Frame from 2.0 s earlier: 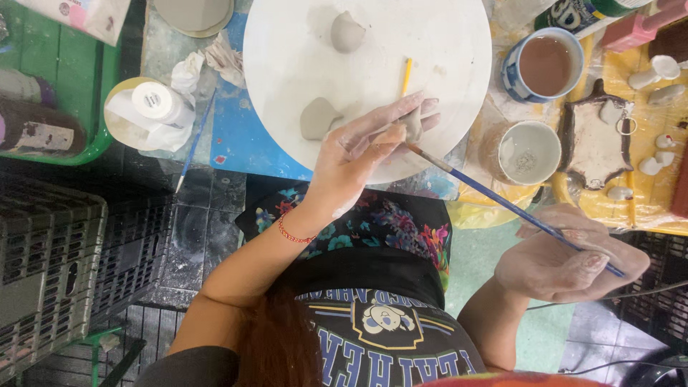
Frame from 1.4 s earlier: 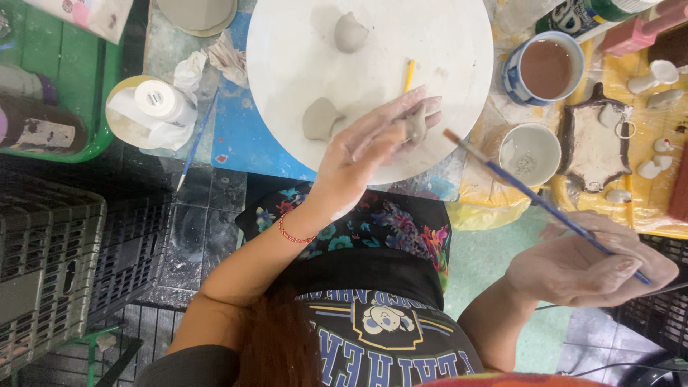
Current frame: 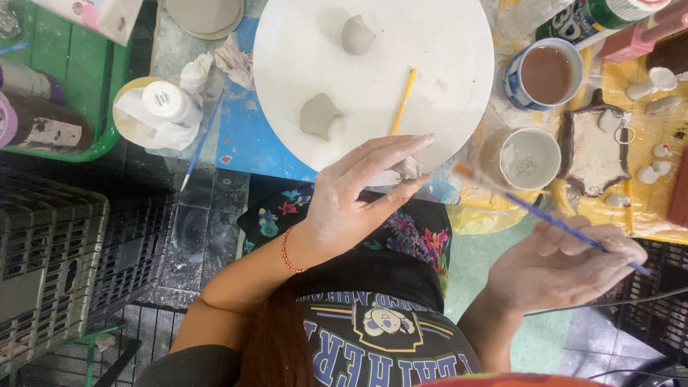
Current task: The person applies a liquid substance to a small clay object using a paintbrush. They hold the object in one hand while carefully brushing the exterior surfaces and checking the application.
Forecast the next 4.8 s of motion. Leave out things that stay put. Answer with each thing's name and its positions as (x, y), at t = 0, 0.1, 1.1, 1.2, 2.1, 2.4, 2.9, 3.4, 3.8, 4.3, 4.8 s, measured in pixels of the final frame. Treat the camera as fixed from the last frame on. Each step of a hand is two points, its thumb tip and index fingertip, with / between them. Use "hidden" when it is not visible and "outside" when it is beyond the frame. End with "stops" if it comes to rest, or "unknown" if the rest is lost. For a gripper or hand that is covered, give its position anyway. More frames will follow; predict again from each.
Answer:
blue-handled paintbrush: (550, 219) (550, 229) (553, 244) (540, 240) (550, 217) (545, 201) (543, 196) (553, 202) (550, 199) (548, 198) (521, 199)
small clay vase: (407, 169) (408, 170) (419, 181) (418, 182) (417, 170) (405, 159) (417, 151) (422, 139) (422, 144) (407, 152) (406, 147)
thin yellow stick tool: (403, 103) (403, 103) (403, 103) (403, 103) (403, 103) (403, 103) (403, 103) (403, 103) (403, 103) (409, 91) (406, 94)
left hand: (418, 183)/(423, 139) (419, 187)/(423, 142) (431, 194)/(437, 154) (432, 197)/(442, 156) (430, 186)/(438, 139) (412, 173)/(431, 125) (422, 182)/(440, 120) (420, 183)/(446, 96) (425, 170)/(449, 99) (396, 174)/(428, 100) (407, 176)/(430, 93)
right hand: (582, 245)/(630, 249) (567, 236)/(632, 266) (580, 257)/(639, 281) (563, 245)/(619, 283) (581, 223)/(617, 234) (625, 241)/(588, 224) (617, 239)/(584, 220) (629, 245)/(589, 223) (624, 238)/(588, 223) (619, 236)/(585, 223) (590, 225)/(566, 215)

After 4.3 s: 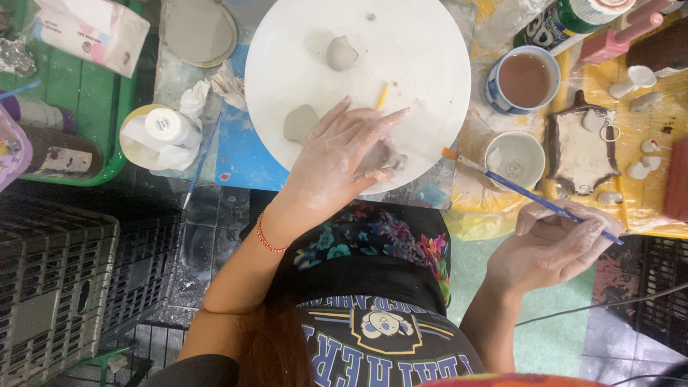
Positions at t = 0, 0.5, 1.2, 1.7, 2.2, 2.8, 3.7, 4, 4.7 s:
blue-handled paintbrush: (532, 197) (507, 199) (483, 196) (485, 196) (467, 189) (467, 185) (490, 189) (493, 189) (499, 190)
small clay vase: (390, 159) (387, 154) (378, 147) (378, 147) (383, 146) (384, 145) (383, 145) (384, 143) (379, 140)
thin yellow stick tool: (381, 102) (378, 105) (337, 98) stops
left hand: (383, 181)/(404, 110) (392, 182)/(404, 104) (381, 173)/(369, 101) (378, 171)/(369, 97) (400, 168)/(377, 90) (402, 166)/(379, 92) (396, 166)/(384, 101) (402, 163)/(388, 93) (386, 170)/(389, 108)
right hand: (602, 229)/(570, 219) (574, 221)/(552, 212) (544, 221)/(537, 214) (546, 222)/(535, 214) (526, 214)/(522, 206) (526, 208)/(524, 201) (552, 214)/(540, 207) (552, 216)/(558, 198) (562, 218)/(538, 213)

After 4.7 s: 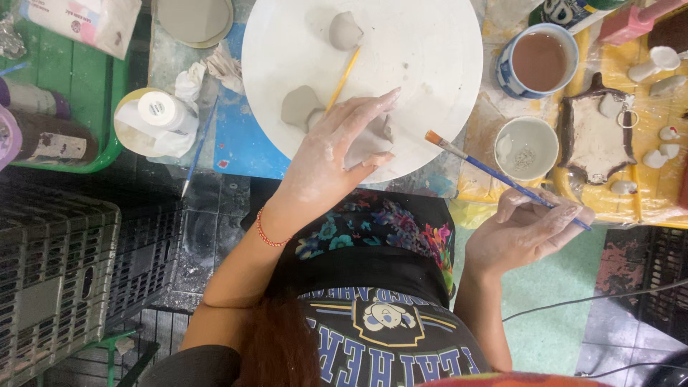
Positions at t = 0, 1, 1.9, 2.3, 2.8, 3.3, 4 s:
blue-handled paintbrush: (507, 182) (499, 182) (496, 187) (530, 237) (543, 256) (549, 263) (528, 241)
small clay vase: (383, 130) (382, 131) (388, 126) (402, 185) (406, 192) (410, 200) (406, 209)
left hand: (389, 162)/(394, 95) (368, 162)/(402, 108) (385, 158)/(416, 102) (403, 213)/(430, 157) (416, 228)/(445, 185) (407, 229)/(426, 178) (397, 239)/(407, 179)
right hand: (573, 213)/(548, 206) (536, 208)/(576, 202) (514, 199)/(565, 207) (551, 226)/(619, 260) (576, 257)/(630, 289) (573, 255)/(636, 305) (534, 241)/(625, 266)

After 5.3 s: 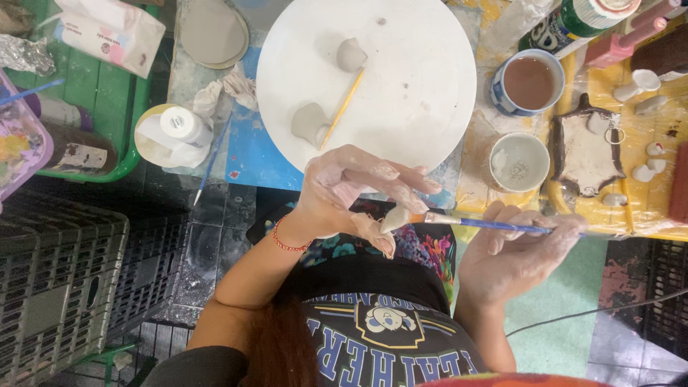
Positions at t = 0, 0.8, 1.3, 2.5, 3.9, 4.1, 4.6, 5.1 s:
blue-handled paintbrush: (495, 225) (472, 217) (488, 233) (484, 246) (484, 246) (449, 255) (482, 248) (530, 266)
small clay vase: (394, 219) (393, 225) (382, 190) (396, 174) (398, 168) (393, 163) (389, 167) (386, 157)
left hand: (376, 247)/(388, 179) (377, 261)/(392, 181) (366, 223)/(371, 136) (387, 198)/(371, 124) (368, 169)/(387, 116) (362, 162)/(383, 110) (355, 159)/(385, 123) (355, 149)/(381, 111)
right hand: (498, 218)/(573, 233) (555, 212)/(519, 214) (555, 244)/(530, 245) (547, 287)/(507, 262) (546, 322)/(534, 296) (454, 287)/(469, 283) (550, 306)/(519, 266) (594, 305)/(611, 286)

